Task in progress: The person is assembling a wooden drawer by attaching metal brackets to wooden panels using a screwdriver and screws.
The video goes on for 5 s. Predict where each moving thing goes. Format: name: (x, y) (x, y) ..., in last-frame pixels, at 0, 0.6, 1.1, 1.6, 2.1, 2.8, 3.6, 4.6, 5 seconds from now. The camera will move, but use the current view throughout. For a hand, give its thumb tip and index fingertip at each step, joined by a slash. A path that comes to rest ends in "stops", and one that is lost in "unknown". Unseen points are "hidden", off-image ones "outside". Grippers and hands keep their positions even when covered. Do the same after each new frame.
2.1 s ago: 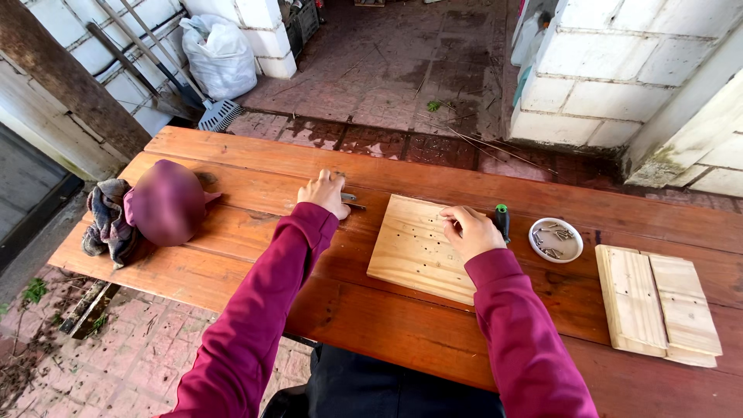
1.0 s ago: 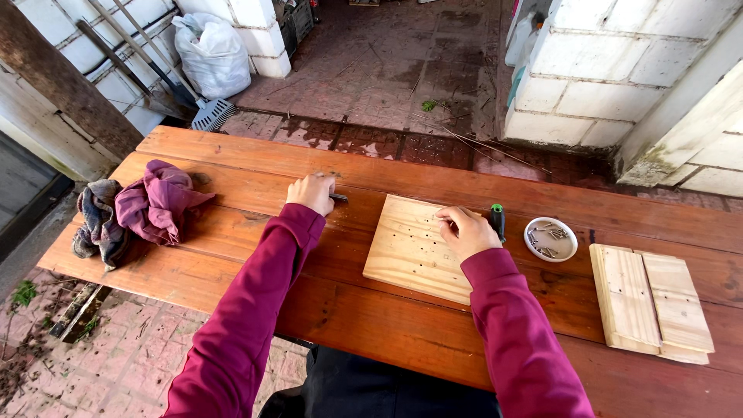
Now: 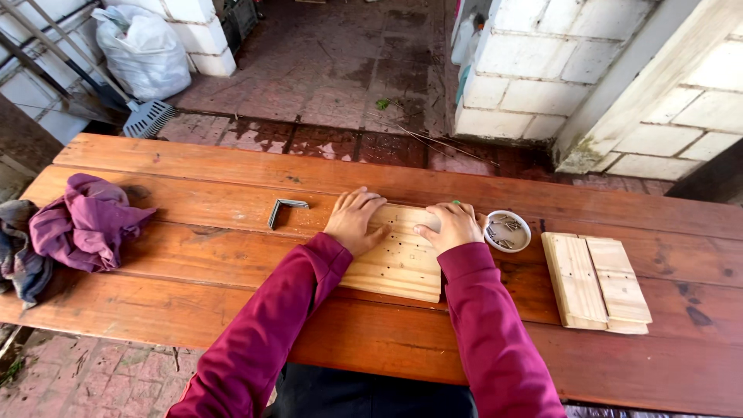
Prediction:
left hand: (391, 229)/(387, 201) (391, 225)/(385, 200) (383, 231)/(376, 197) (357, 304)/(351, 267) (354, 301)/(356, 271) (353, 304)/(355, 274) (354, 304)/(355, 273) (344, 295)/(342, 252) (385, 288)/(383, 249)
right hand: (419, 227)/(428, 208) (421, 226)/(428, 207) (424, 223)/(430, 213) (397, 308)/(408, 284) (416, 295)/(413, 282) (411, 295)/(410, 283) (411, 296)/(411, 284) (409, 296)/(409, 284) (439, 311)/(437, 300)

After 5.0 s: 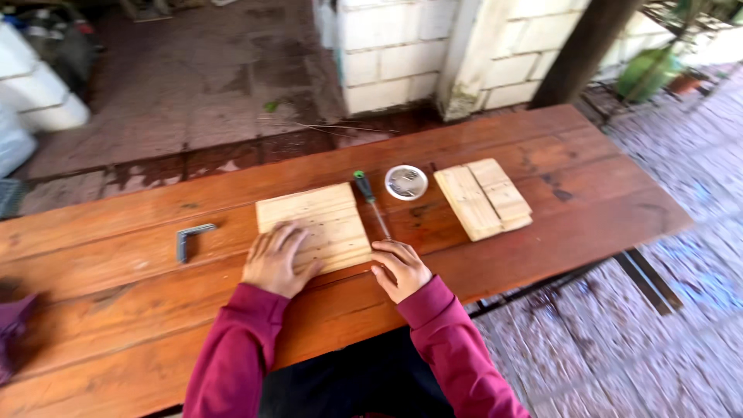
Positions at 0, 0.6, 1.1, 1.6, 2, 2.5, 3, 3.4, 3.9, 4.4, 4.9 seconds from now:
small narrow wooden plank: (469, 200) (465, 192) (465, 191) (351, 191) (300, 207) (299, 203) (301, 203) (301, 203) (309, 216) (316, 223) (314, 222)
left hand: (322, 264)/(308, 230) (323, 267)/(309, 229) (321, 265)/(309, 229) (305, 246)/(283, 210) (280, 231)/(245, 182) (283, 229)/(263, 192) (283, 227)/(259, 190) (283, 228)/(258, 189) (294, 238)/(272, 203) (302, 248)/(284, 213) (285, 239)/(262, 203)
right hand: (374, 263)/(369, 254) (466, 223)/(486, 206) (460, 222)/(486, 205) (370, 215)/(378, 190) (325, 220)/(317, 198) (332, 212)/(329, 168) (332, 213)/(330, 172) (332, 213)/(331, 173) (339, 230)/(336, 188) (388, 166)/(387, 166) (378, 190)/(378, 182)

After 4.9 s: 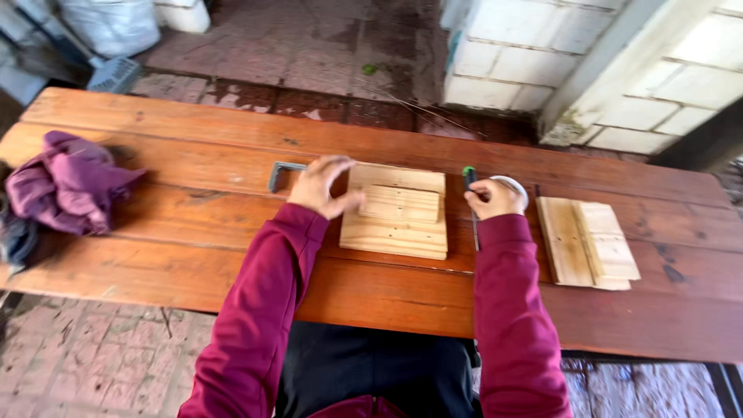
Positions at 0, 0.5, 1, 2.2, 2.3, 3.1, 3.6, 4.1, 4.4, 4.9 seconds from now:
single metal L-bracket: hidden (288, 166) (279, 167) (403, 202) (403, 201) (408, 201) (412, 210) (405, 204) stops
left hand: (365, 209)/(355, 165) (280, 169)/(277, 161) (288, 161)/(288, 157) (384, 215)/(383, 177) (383, 222)/(385, 180) (392, 216)/(390, 192) (388, 216)/(396, 187) (388, 204)/(387, 199) stops
right hand: (465, 194)/(469, 186) (470, 180)/(472, 175) (468, 180)/(469, 177) (405, 207)/(413, 205) (406, 210)/(412, 208) (416, 197)/(419, 184) (416, 200)/(419, 195) (417, 200)/(422, 187) (414, 202)/(419, 191) (415, 206)/(417, 193)

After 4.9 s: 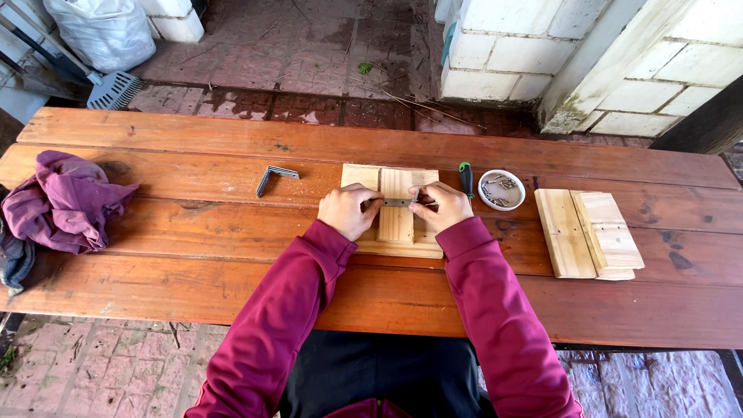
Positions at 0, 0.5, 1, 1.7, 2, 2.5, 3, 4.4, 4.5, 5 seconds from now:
right hand: (410, 205)/(412, 191) (410, 204)/(414, 191) (412, 206)/(414, 188) (414, 205)/(415, 189) (410, 206)/(415, 192) (497, 188)/(493, 183) (489, 190)/(486, 188) (488, 185)/(486, 185) (487, 181)/(484, 180) (495, 178)/(492, 177)

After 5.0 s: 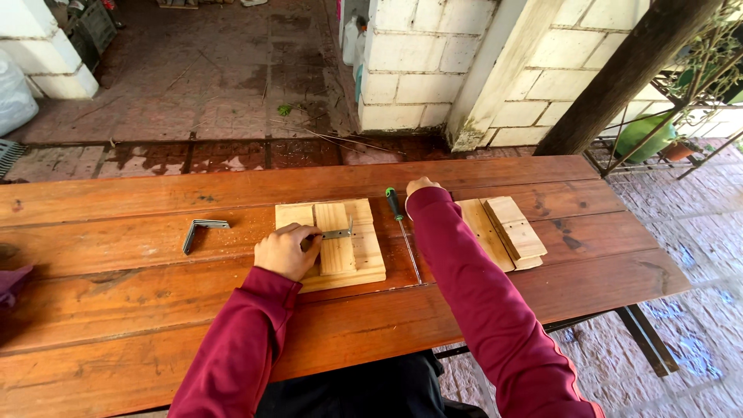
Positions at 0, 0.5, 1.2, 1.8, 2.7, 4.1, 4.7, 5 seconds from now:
single metal L-bracket: (338, 233) (336, 233) (322, 234) (323, 231) (328, 230) stops
right hand: (419, 199)/(416, 198) (412, 188)/(423, 177) (324, 229)/(325, 223) (321, 234)/(328, 225) (325, 233)/(329, 227) (325, 231)/(327, 228) (323, 226)/(324, 221) (322, 232)/(329, 227)

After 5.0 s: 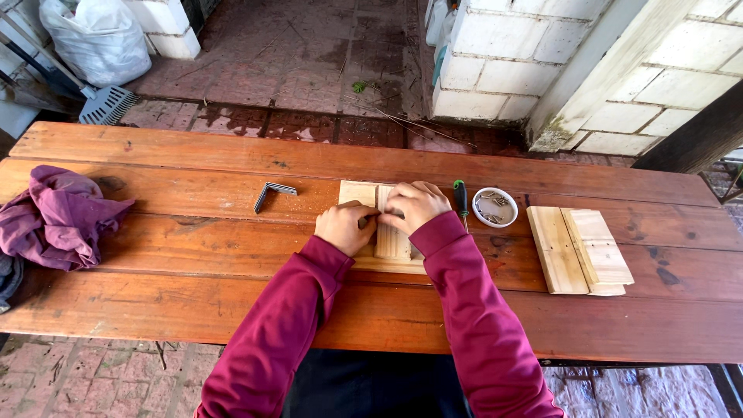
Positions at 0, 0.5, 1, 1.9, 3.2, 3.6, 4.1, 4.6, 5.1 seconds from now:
small metal screw: hidden hidden hidden hidden hidden (410, 197) (399, 214) (398, 202) hidden
left hand: (374, 219)/(376, 213) (374, 219)/(376, 213) (375, 219)/(376, 212) (375, 221)/(376, 213) (384, 221)/(394, 212) (385, 220)/(396, 213) (388, 221)/(396, 216) stops
right hand: (384, 216)/(392, 212) (385, 216)/(392, 213) (386, 213)/(390, 210) (418, 186)/(418, 174) (497, 186)/(499, 185) (408, 193)/(406, 188) (397, 214)/(396, 209) (403, 201)/(400, 195) (404, 213)/(408, 212)

